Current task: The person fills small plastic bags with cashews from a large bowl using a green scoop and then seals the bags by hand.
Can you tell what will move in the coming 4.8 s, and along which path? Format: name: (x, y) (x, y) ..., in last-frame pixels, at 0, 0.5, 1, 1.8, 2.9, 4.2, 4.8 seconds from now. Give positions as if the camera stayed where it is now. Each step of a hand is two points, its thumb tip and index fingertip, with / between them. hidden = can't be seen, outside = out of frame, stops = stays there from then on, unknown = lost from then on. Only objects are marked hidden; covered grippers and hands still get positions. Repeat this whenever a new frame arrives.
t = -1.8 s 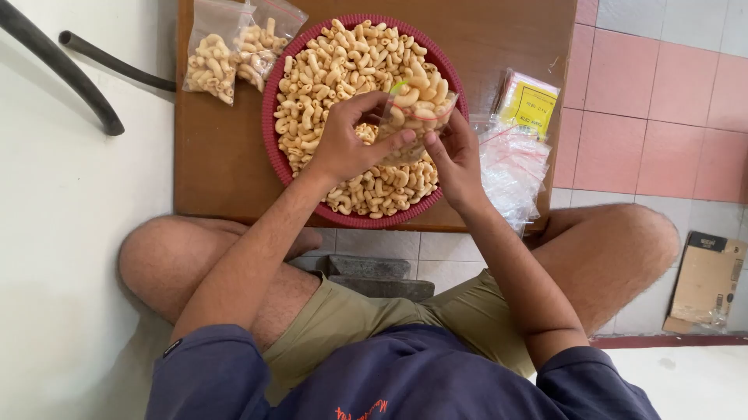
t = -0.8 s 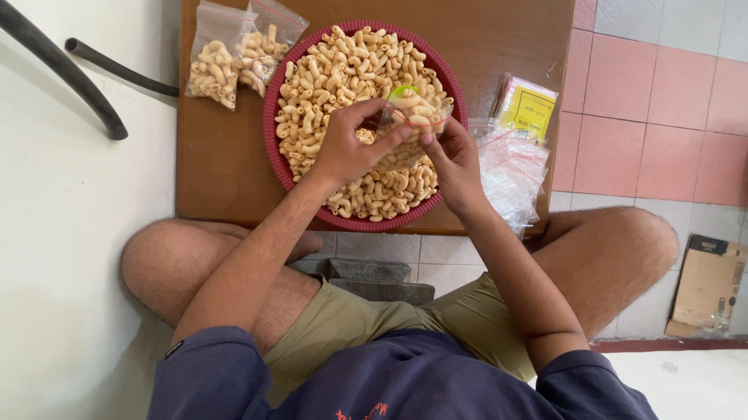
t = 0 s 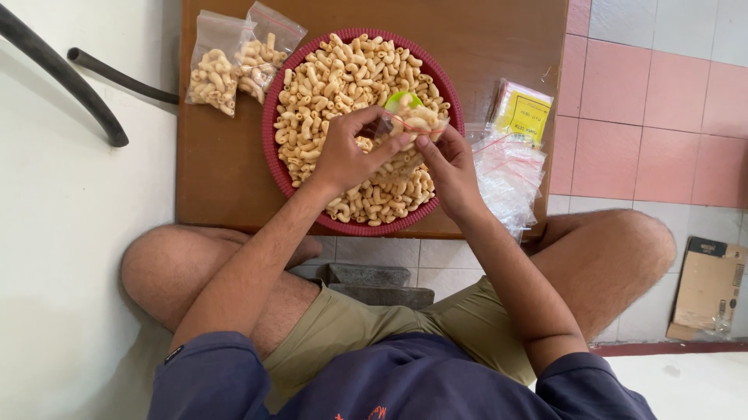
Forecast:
clear zip bag filled with snacks: (406, 138) (402, 130) (404, 130) (409, 134) (398, 142) (397, 146) (395, 148)
left hand: (410, 139)/(398, 133) (405, 129)/(393, 114) (404, 130)/(392, 113) (402, 137)/(399, 122) (392, 127)/(377, 111) (387, 122)/(371, 114) (382, 126)/(371, 108)
right hand: (418, 133)/(412, 125) (413, 139)/(413, 119) (411, 135)/(414, 130) (412, 138)/(415, 120) (412, 134)/(406, 135) (408, 136)/(400, 142) (404, 140)/(397, 143)

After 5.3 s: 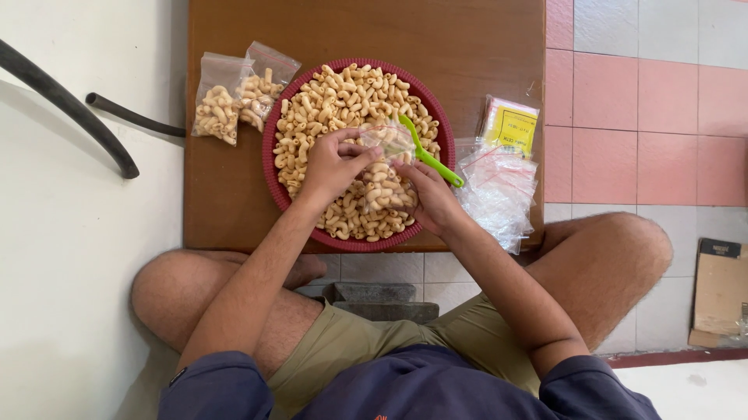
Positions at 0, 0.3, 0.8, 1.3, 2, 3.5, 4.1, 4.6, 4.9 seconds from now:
clear zip bag filled with snacks: (386, 167) (386, 168) (387, 165) (392, 164) (389, 169) (396, 177) (395, 179) (394, 166) (396, 168)
left hand: (378, 151)/(363, 135) (378, 152)/(361, 130) (379, 154)/(363, 129) (383, 156)/(371, 129) (382, 150)/(371, 132) (385, 156)/(374, 136) (378, 144)/(367, 134) (372, 131)/(369, 126) (378, 136)/(378, 131)
right hand: (393, 159)/(390, 165) (395, 157)/(393, 165) (395, 165)/(394, 164) (399, 170)/(392, 163) (401, 154)/(390, 164) (400, 159)/(392, 168) (394, 161)/(390, 165) (398, 164)/(396, 156) (402, 155)/(403, 141)

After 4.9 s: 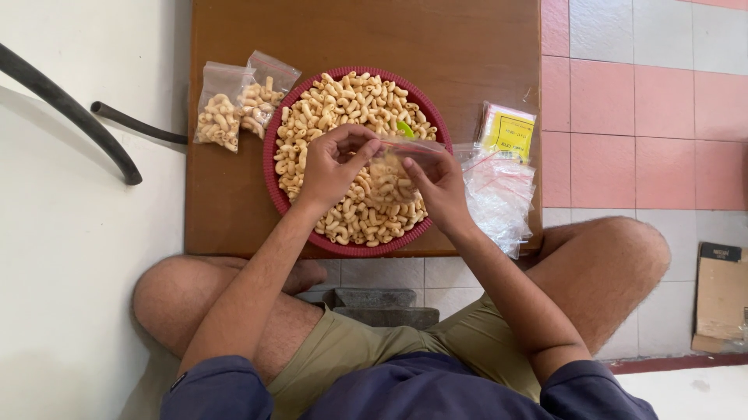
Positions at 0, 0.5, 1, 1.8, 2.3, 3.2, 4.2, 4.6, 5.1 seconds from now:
clear zip bag filled with snacks: (396, 173) (398, 169) (403, 178) (421, 182) (420, 181) (413, 176) (413, 173) (410, 171) (405, 164)
left hand: (378, 141)/(378, 136) (382, 148)/(379, 144) (396, 165)/(396, 160) (412, 176)/(415, 171) (415, 170)/(418, 167) (408, 168)/(409, 166) (402, 163)/(402, 160) (398, 163)/(397, 159) (390, 155)/(389, 151)
right hand: (402, 160)/(403, 147) (402, 157)/(410, 142) (403, 166)/(409, 151) (420, 171)/(427, 158) (424, 168)/(428, 154) (418, 164)/(420, 162) (425, 158)/(428, 155) (425, 159)/(426, 157) (432, 147)/(433, 148)

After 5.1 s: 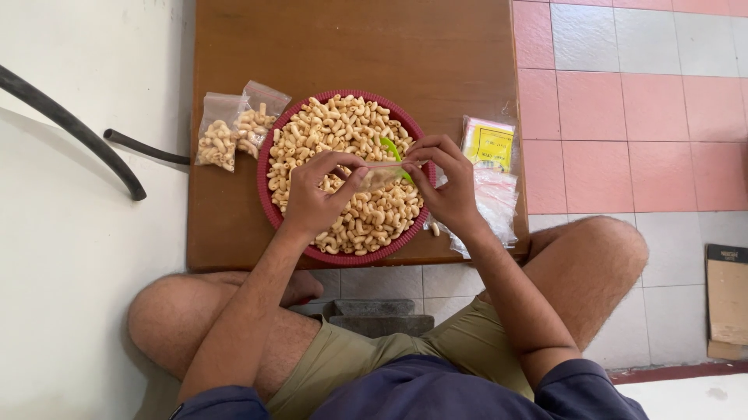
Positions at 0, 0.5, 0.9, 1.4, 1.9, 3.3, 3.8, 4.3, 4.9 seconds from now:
clear zip bag filled with snacks: (380, 177) (376, 174) (377, 172) (374, 168) (378, 169) (359, 163) (275, 150) (234, 155) (234, 155)
left hand: (365, 169)/(364, 166) (361, 166)/(360, 163) (362, 166)/(359, 161) (353, 161)/(352, 158) (356, 161)/(355, 159) (272, 118)/(276, 119) (145, 114)/(162, 113) (139, 107)/(156, 103) (296, 125)/(289, 127)
right hand: (404, 161)/(405, 161) (406, 157)/(408, 153) (413, 156)/(413, 156) (413, 152)/(412, 151) (416, 154)/(415, 153) (356, 178)/(360, 169) (268, 176)/(274, 172) (281, 175)/(292, 141) (483, 207)/(495, 186)

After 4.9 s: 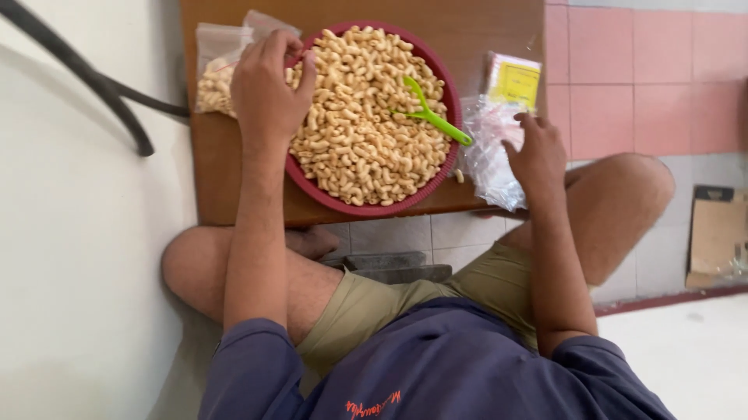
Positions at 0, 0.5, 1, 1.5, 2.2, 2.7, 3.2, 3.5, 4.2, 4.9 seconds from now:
clear zip bag: hidden (499, 129) (415, 96) (372, 89) (372, 94) (374, 89) (348, 130) (331, 119) (330, 105) (334, 105)
green plastic scoop: (430, 115) (430, 115) (430, 115) (430, 115) (430, 115) (430, 115) (430, 115) (430, 115) (420, 107) (423, 88)
left hand: (308, 52)/(300, 55) (313, 55)/(302, 57) (369, 107)/(370, 55) (380, 84)/(369, 70) (353, 103)/(369, 77) (350, 117)/(354, 75) (396, 147)/(401, 81) (377, 128)/(379, 74) (355, 104)/(354, 57) (359, 101)/(356, 55)
right hand: (504, 142)/(517, 119) (515, 131)/(511, 123) (438, 111)/(428, 104) (404, 106)/(408, 74) (398, 131)/(391, 116) (417, 123)/(410, 108) (396, 156)/(383, 146) (423, 124)/(411, 100) (434, 124)/(425, 101) (438, 103)/(439, 88)

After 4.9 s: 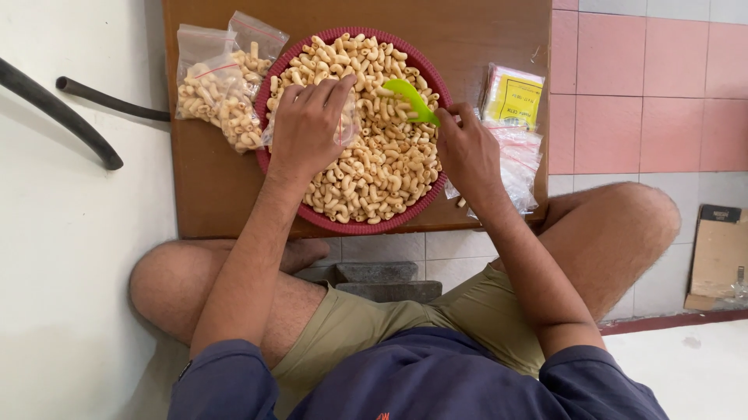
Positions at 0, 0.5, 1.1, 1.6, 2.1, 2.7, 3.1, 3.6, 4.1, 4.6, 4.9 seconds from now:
clear zip bag: (327, 124) (325, 127) (336, 127) (337, 126) (337, 123) (335, 120) (338, 119) (342, 115) (332, 101) (324, 100) (321, 94)
green plastic scoop: (423, 110) (430, 105) (422, 116) (427, 114) (409, 126) (405, 134) (410, 128) (418, 111) (371, 99) (399, 88) (425, 99)
left hand: (355, 120)/(353, 75) (363, 127)/(353, 73) (367, 126)/(353, 74) (364, 126)/(352, 74) (362, 123)/(349, 72) (362, 128)/(350, 75) (362, 128)/(350, 74) (365, 129)/(349, 69) (371, 121)/(336, 59) (368, 118)/(332, 50) (362, 106)/(327, 45)
right hand: (438, 126)/(440, 112) (446, 127)/(449, 107) (440, 133)/(440, 117) (441, 131)/(444, 113) (428, 140)/(424, 124) (425, 150)/(414, 132) (429, 146)/(420, 128) (441, 132)/(433, 113) (412, 127)/(402, 103) (434, 117)/(427, 91) (446, 124)/(439, 104)

